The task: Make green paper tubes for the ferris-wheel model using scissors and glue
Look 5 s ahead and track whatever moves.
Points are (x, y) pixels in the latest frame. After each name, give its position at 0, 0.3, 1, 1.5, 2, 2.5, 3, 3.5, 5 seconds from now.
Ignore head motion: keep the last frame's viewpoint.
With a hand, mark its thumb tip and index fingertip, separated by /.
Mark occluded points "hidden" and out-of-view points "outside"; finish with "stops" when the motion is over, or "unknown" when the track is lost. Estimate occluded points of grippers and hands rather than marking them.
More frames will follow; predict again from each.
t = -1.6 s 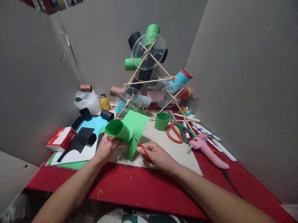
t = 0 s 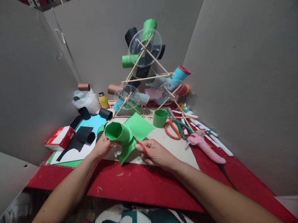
green paper tube: (118, 133) (119, 134) (121, 134) (119, 133) (117, 131) (119, 132) (121, 136) hidden (117, 126)
small red-handled scissors: (139, 144) (141, 143) (142, 143) (140, 143) (140, 146) (140, 144) (141, 145) (141, 146) (150, 130)
left hand: (121, 141)/(120, 135) (119, 143)/(120, 134) (119, 143)/(119, 139) (118, 144)/(118, 139) (118, 141)/(120, 137) (117, 143)/(116, 142) (117, 147)/(121, 139) unknown
right hand: (133, 146)/(145, 154) (141, 139)/(144, 155) (140, 136)/(142, 156) (139, 142)/(137, 156) (137, 147)/(144, 159) (139, 141)/(143, 155) (137, 142)/(143, 157) (137, 147)/(148, 156) (143, 129)/(146, 138)

